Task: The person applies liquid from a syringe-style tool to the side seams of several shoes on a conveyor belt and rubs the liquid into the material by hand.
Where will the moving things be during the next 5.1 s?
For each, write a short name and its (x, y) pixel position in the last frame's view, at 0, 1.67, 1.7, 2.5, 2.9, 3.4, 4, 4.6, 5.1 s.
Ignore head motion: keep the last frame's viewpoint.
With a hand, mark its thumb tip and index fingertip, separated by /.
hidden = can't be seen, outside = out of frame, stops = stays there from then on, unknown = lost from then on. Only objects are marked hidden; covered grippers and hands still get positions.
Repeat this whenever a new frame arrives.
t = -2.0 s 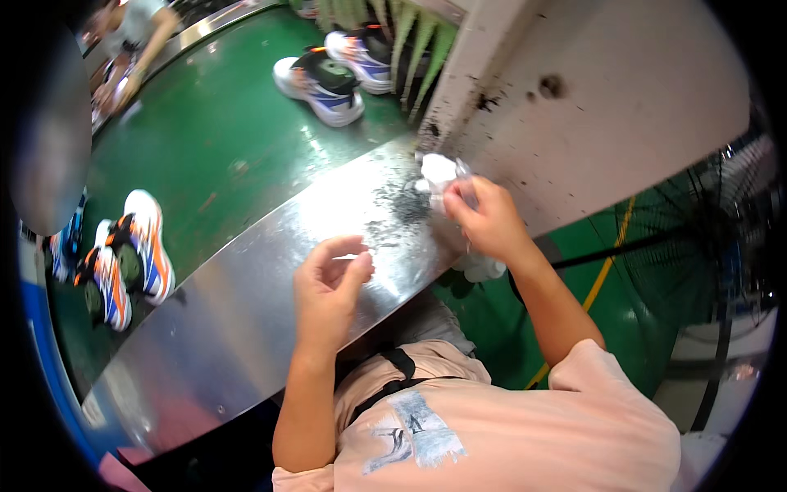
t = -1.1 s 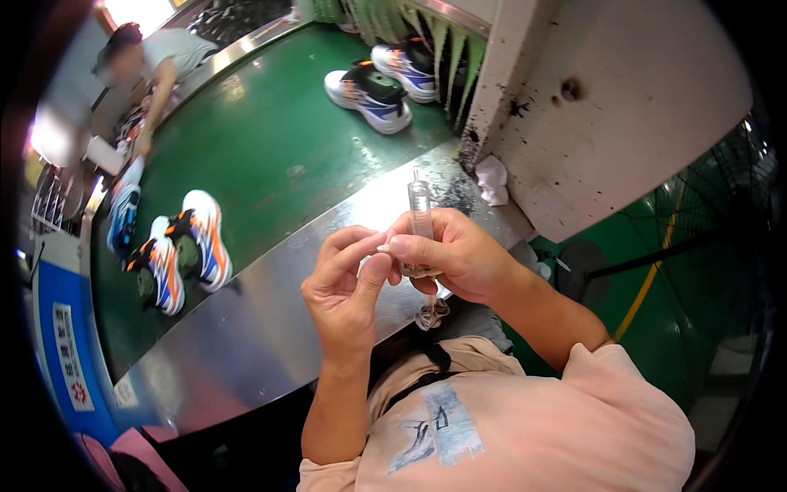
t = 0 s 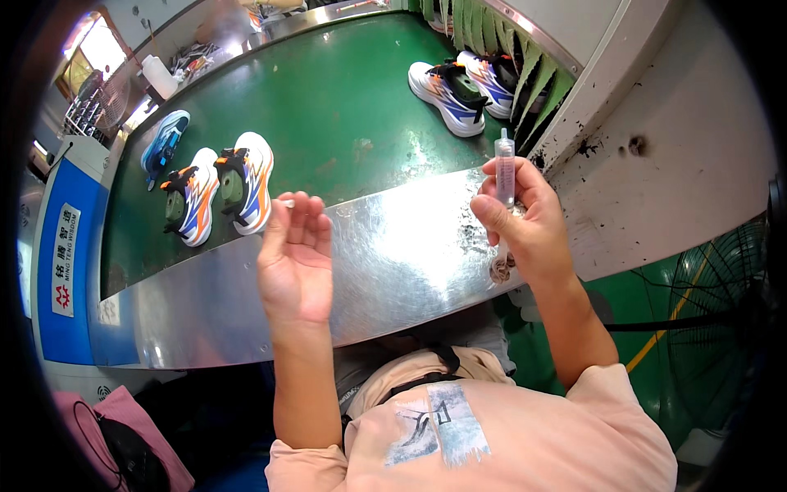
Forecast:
clear syringe with taped grips: (504, 197) (391, 231) (390, 228) (418, 204) (440, 194) (399, 179) (368, 224) (385, 246) (367, 259)
small white nozzle tip: (287, 203) (361, 158) (362, 154) (412, 161) (454, 164) (402, 153) (372, 191) (391, 219) (382, 207)
white, orange and blue sneaker: (247, 183) (247, 183) (247, 183) (247, 183) (247, 183) (255, 194) (260, 269) stops
left hand: (274, 203)/(285, 192) (327, 206)/(348, 186) (325, 208)/(341, 185) (434, 209)/(407, 186) (430, 201)/(418, 153) (265, 206)/(240, 190) (286, 326)/(235, 319) (339, 348)/(282, 222) (389, 352)/(298, 217)
right hand: (476, 192)/(482, 164) (382, 207)/(364, 216) (378, 202)/(362, 209) (418, 218)/(411, 191) (445, 227)/(421, 185) (401, 196)/(391, 173) (365, 247)/(352, 218) (380, 270)/(370, 237) (372, 275)/(347, 255)

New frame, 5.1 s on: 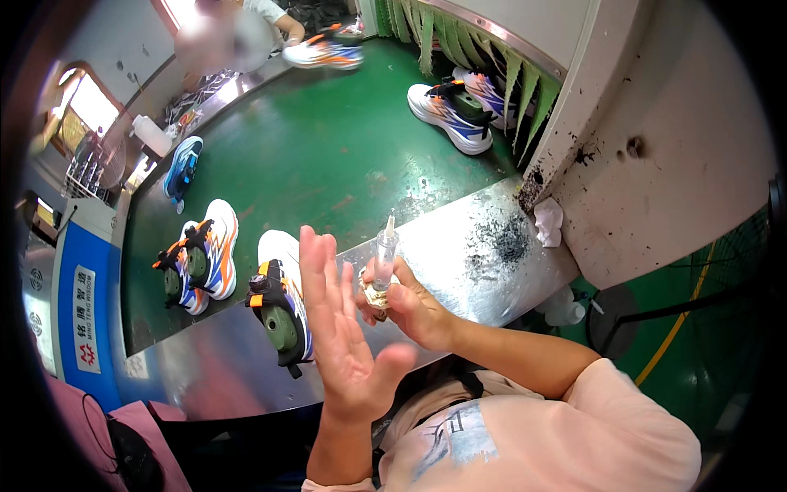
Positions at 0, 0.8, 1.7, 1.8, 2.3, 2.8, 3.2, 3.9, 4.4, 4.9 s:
clear syringe with taped grips: (382, 273) (376, 295) (453, 271) (529, 255) (557, 311) (532, 269) (555, 285) (539, 252) (567, 265) (558, 228)
small white nozzle tip: (390, 224) (376, 287) (470, 271) (482, 269) (519, 261) hidden hidden hidden hidden hidden
white, orange and blue sneaker: (283, 298) (283, 298) (283, 298) (283, 298) (283, 298) (284, 301) (314, 283) (329, 302) (326, 344) (347, 342)
left hand: (409, 350)/(316, 243) (401, 293)/(384, 249) (425, 262)/(399, 215) (453, 274)/(420, 216) (428, 316)/(414, 273) (291, 373)/(278, 335) (285, 327)/(284, 234) (320, 340)/(317, 293) (372, 387)/(374, 375) (418, 397)/(421, 384)
right hand: (388, 287)/(364, 272) (383, 311)/(358, 287) (448, 281)/(442, 263) (513, 269)/(522, 243) (544, 298)/(545, 290) (546, 345)/(523, 249) (597, 330)/(535, 263) (582, 259)/(526, 234) (581, 312)/(565, 237) (603, 228)/(549, 207)

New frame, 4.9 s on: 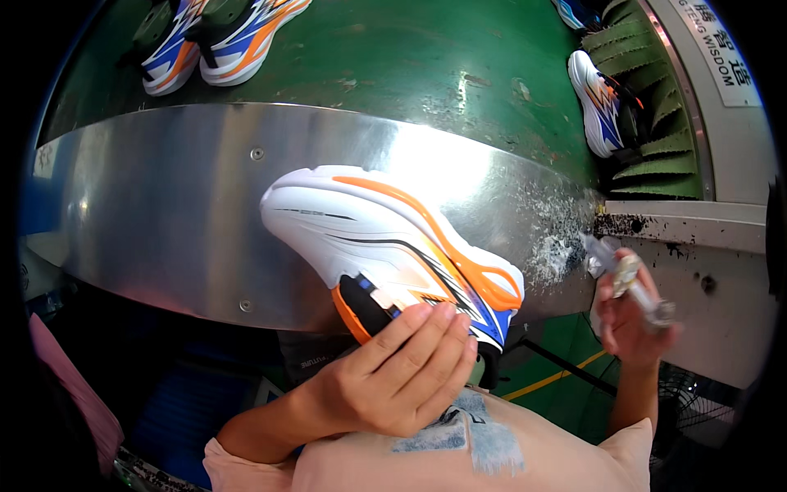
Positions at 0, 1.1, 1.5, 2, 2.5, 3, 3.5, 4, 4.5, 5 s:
clear syringe with taped grips: (626, 273) (411, 175) (560, 244) (533, 342) (514, 322) (500, 308) (488, 318) (454, 363) (506, 223) (483, 298)
small white nozzle tip: hidden hidden (421, 206) (441, 287) (433, 275) (463, 255) hidden hidden hidden (358, 291)
white, orange and blue sneaker: (396, 261) (419, 260) (394, 256) (383, 266) (429, 255) (488, 245) (496, 270) (521, 310) (414, 274) (341, 302)
left hand: (445, 355)/(464, 346) (480, 370)/(485, 344) (454, 363)/(469, 344) (384, 333)/(399, 318) (358, 338)/(336, 266) (345, 273)/(398, 177) (385, 226)/(366, 163) (434, 167)/(374, 179) (405, 295)/(444, 256) (347, 368)/(345, 384)
right hand: (670, 311)/(616, 245) (671, 8)/(392, 140) (729, 266)/(527, 212) (646, 361)/(503, 318) (593, 330)/(487, 303) (604, 339)/(453, 287) (579, 365)/(434, 286) (521, 461)/(421, 322) (584, 220)/(507, 207) (658, 237)/(448, 291)

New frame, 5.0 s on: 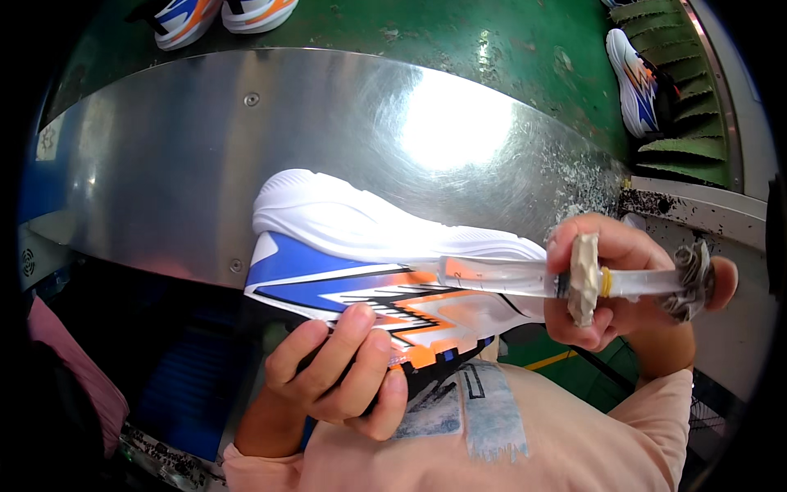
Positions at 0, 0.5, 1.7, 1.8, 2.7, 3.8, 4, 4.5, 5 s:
clear syringe with taped grips: (572, 279) (612, 318) (551, 313) (531, 324) (517, 263) (537, 268) (516, 283) (550, 284) (606, 207)
small white nozzle tip: (425, 267) (514, 278) (523, 225) (506, 223) hidden hidden hidden hidden (435, 165)
white, orange and blue sneaker: (387, 277) (388, 278) (418, 189) (415, 178) (555, 17) (595, 66) stops
white, orange and blue sneaker: (258, 14) (258, 14) (258, 14) (258, 14) (258, 14) (268, 132) (353, 155) (368, 230) (410, 233)
left hand: (391, 353)/(394, 374) (347, 338)/(344, 351) (311, 220)/(312, 81) (299, 214)/(298, 59) (530, 31)/outside (276, 219)/(244, 163) (264, 236)/(258, 84) (357, 312)/(400, 279) (449, 341)/(472, 320)
right hand: (738, 235)/(518, 268) (719, 318)/(560, 307) (631, 401)/(524, 275) (588, 428)/(500, 289) (515, 347)/(511, 228) (500, 320)/(535, 244) (487, 342)/(521, 254) (530, 333)/(552, 258) (754, 250)/(569, 142)

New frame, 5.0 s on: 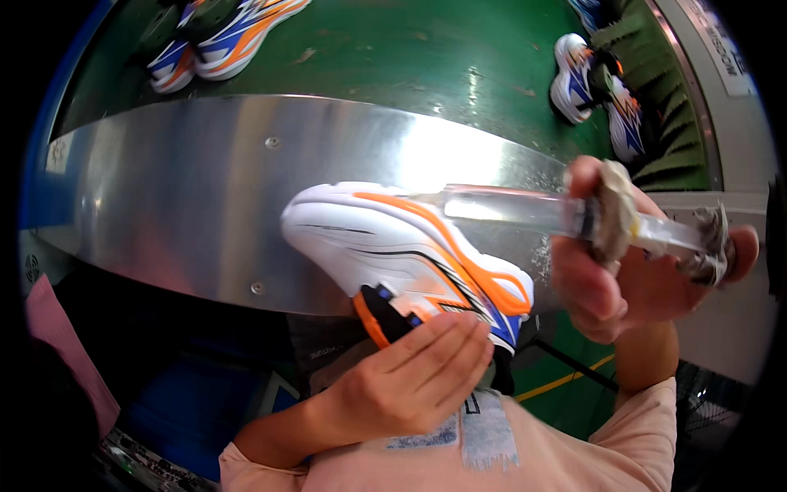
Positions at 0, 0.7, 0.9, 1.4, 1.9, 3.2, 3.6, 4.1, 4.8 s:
clear syringe with taped grips: (596, 219) (466, 153) (484, 176) (567, 287) (539, 342) (494, 305) (449, 339) (524, 294) (492, 291)
small white nozzle tip: (427, 198) (337, 189) (342, 194) (444, 237) (444, 288) hidden hidden hidden (356, 286)
white, orange and blue sneaker: (412, 264) (454, 263) (440, 267) (402, 261) (368, 264) (381, 244) (384, 258) (435, 250) (353, 306)
left hand: (457, 366)/(478, 344) (504, 369)/(523, 339) (490, 373)/(510, 340) (455, 369)/(477, 351) (390, 347)/(409, 328) (355, 217)/(383, 141) (405, 167)/(373, 155) (451, 251)/(473, 193) (380, 370)/(379, 380)

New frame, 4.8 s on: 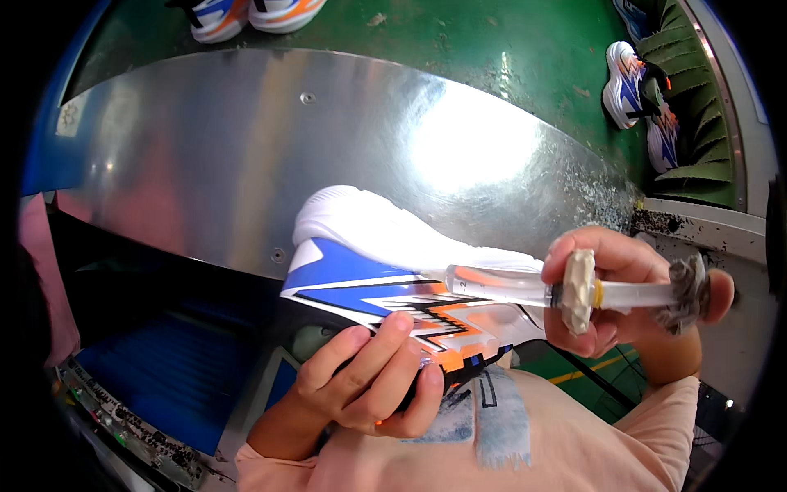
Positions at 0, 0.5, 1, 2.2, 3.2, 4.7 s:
clear syringe with taped grips: (568, 292) (602, 336) (573, 345) (523, 354) (476, 203) (557, 233)
small white nozzle tip: (432, 276) (487, 293) (493, 293) (511, 254) hidden hidden
white, orange and blue sneaker: (406, 289) (388, 296) (371, 276) (457, 210) (457, 6) (585, 46)
white, orange and blue sneaker: (285, 14) (285, 14) (285, 14) (285, 14) (285, 14) (316, 93)
left hand: (429, 356)/(436, 368) (374, 356)/(380, 369) (341, 325)/(292, 310) (313, 195)/(334, 83) (359, 17)/outside (348, 165)/(288, 119)
right hand: (707, 261)/(528, 270) (703, 342)/(573, 311) (666, 377)/(550, 322) (554, 479)/(522, 320) (428, 259)/(492, 184) (524, 266)/(569, 216)

